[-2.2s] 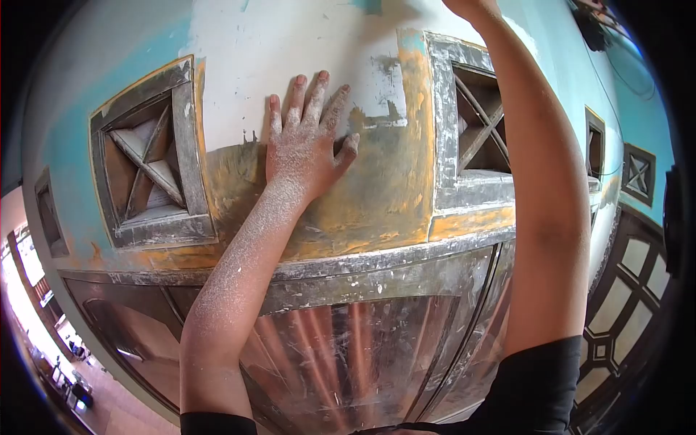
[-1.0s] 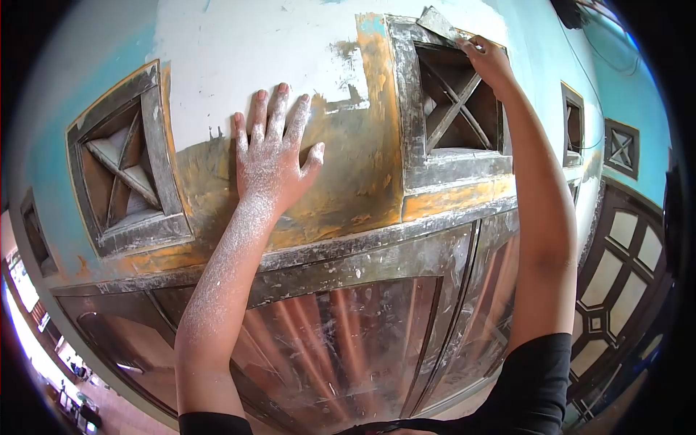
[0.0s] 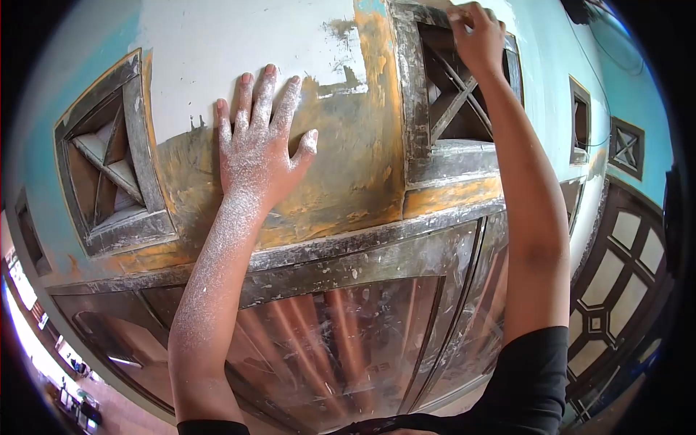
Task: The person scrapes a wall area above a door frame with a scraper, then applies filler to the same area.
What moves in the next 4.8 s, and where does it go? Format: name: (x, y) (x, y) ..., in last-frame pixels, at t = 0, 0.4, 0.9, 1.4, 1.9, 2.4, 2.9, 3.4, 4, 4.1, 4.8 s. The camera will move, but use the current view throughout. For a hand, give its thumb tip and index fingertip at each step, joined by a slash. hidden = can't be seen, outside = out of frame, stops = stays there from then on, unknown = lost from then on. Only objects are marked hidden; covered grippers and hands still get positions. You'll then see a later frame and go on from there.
metal scraper with yellow handle: (444, 5) (438, 16) (427, 35) (421, 91) (414, 61) (415, 168) (373, 50) (376, 135) (379, 245) (378, 247) (323, 287)
right hand: (458, 16)/(463, 12) (449, 20)/(453, 13) (439, 37)/(432, 47) (430, 111)/(412, 120) (416, 64)/(404, 77) (419, 205)/(422, 178) (383, 72)/(383, 53) (367, 194)/(384, 137) (370, 287)/(385, 248) (370, 287)/(385, 248) (333, 324)/(336, 300)

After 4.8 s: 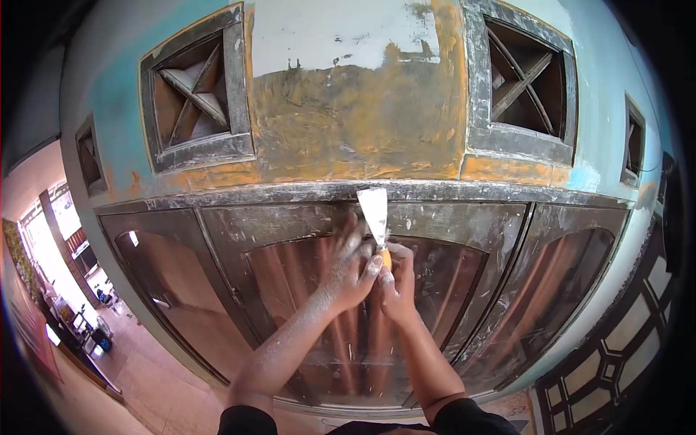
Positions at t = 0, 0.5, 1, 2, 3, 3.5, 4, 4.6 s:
metal scraper with yellow handle: (377, 228) (284, 171) (252, 126) (256, 95) (268, 69) (280, 71) (270, 61) (280, 66)
left hand: (376, 259)/(374, 237) (291, 193)/(298, 200) (258, 151)/(239, 116) (262, 127)/(255, 85) (274, 102)/(262, 63) (283, 102)/(271, 70) (272, 90)/(265, 55) (289, 93)/(277, 66)
right hand: (379, 266)/(387, 244) (369, 195)/(375, 167) (387, 111)/(398, 82) (391, 111)/(398, 82) unknown

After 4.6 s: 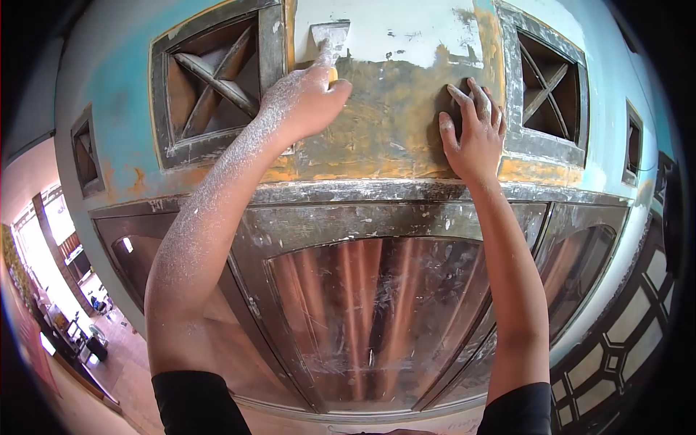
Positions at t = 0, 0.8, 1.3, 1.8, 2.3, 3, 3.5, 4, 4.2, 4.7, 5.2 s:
metal scraper with yellow handle: (328, 53) (321, 81) (314, 83) (304, 64) (314, 88) (315, 72) (310, 55) (307, 45) (307, 48) (304, 62) (306, 74)
left hand: (342, 82)/(321, 54) (331, 118)/(317, 74) (320, 117)/(301, 103) (314, 95)/(293, 88) (322, 125)/(307, 104) (325, 102)/(308, 67) (320, 87)/(302, 41) (318, 80)/(301, 34) (317, 85)/(300, 36) (308, 98)/(284, 59) (306, 125)/(298, 69)

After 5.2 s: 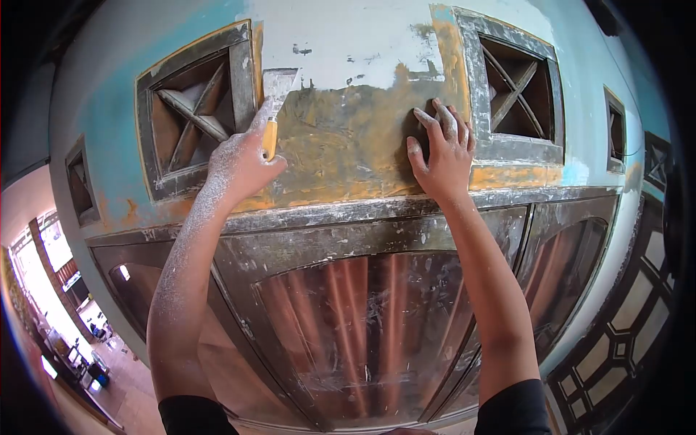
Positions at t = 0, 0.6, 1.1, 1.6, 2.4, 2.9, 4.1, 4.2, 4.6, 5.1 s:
metal scraper with yellow handle: (273, 108) (269, 105) (279, 86) (284, 38) (287, 52) (349, 125) (383, 90) (382, 116) (374, 106) (367, 116)
left hand: (276, 156)/(266, 103) (264, 133)/(250, 134) (282, 103)/(275, 122) (295, 43)/(284, 62) (306, 60)/(296, 81) (370, 138)/(356, 164) (302, 148)/(295, 108) unknown

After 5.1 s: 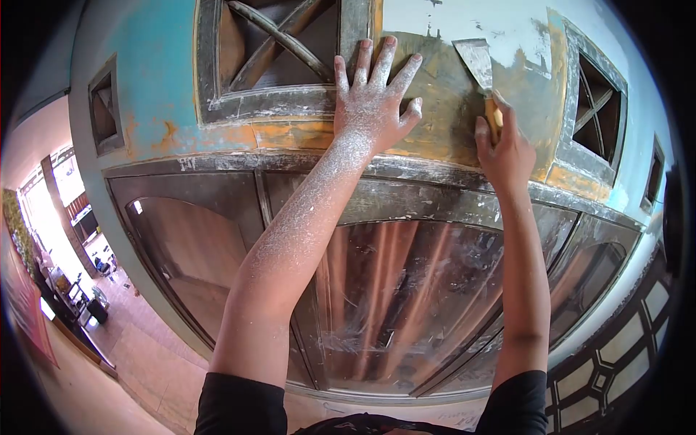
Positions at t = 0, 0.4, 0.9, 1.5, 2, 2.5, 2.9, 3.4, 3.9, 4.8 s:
metal scraper with yellow handle: (485, 86) (492, 62) (481, 88) (501, 67) (485, 84) (484, 99) (510, 101) (508, 110) (532, 115) (552, 128)
right hand: (482, 120)/(493, 98) (490, 94)/(503, 75) (480, 122)/(490, 102) (494, 99)/(506, 88) (480, 115)/(492, 100) (483, 129)/(492, 112) (497, 129)/(512, 114) (498, 140)/(514, 126) (523, 140)/(534, 128) (544, 151)/(554, 137)

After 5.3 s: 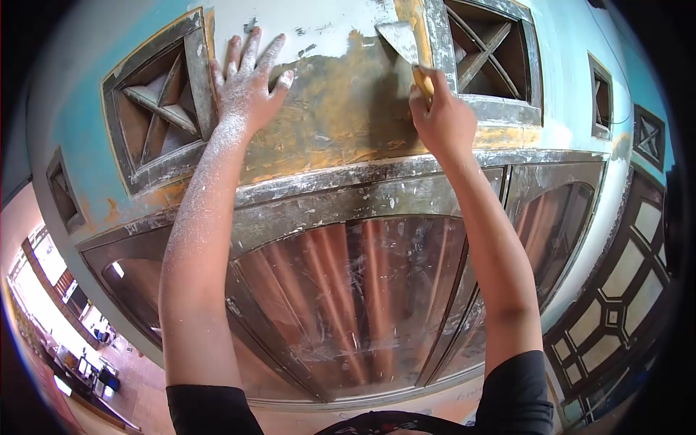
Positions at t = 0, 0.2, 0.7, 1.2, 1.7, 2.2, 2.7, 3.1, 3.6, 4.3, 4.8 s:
metal scraper with yellow handle: (412, 62) (402, 62) (348, 89) (309, 98) (256, 90) (228, 78) (234, 60) (219, 9) hidden hidden hidden
left hand: (284, 72)/(281, 35) (284, 76)/(275, 40) (288, 131)/(267, 90) (313, 145)/(305, 115) (270, 124)/(243, 100) (238, 113)/(223, 71) (253, 91)/(232, 54) (236, 33)/(218, 6) outside outside outside
right hand: (415, 92)/(424, 74) (403, 92)/(414, 75) (358, 123)/(360, 101) (325, 129)/(335, 105) (344, 131)/(333, 103) (367, 80)/(369, 54) (372, 83)/(373, 57) (373, 83)/(373, 58) (380, 37)/(384, 12) (385, 48)/(388, 21) (387, 54)/(391, 28)

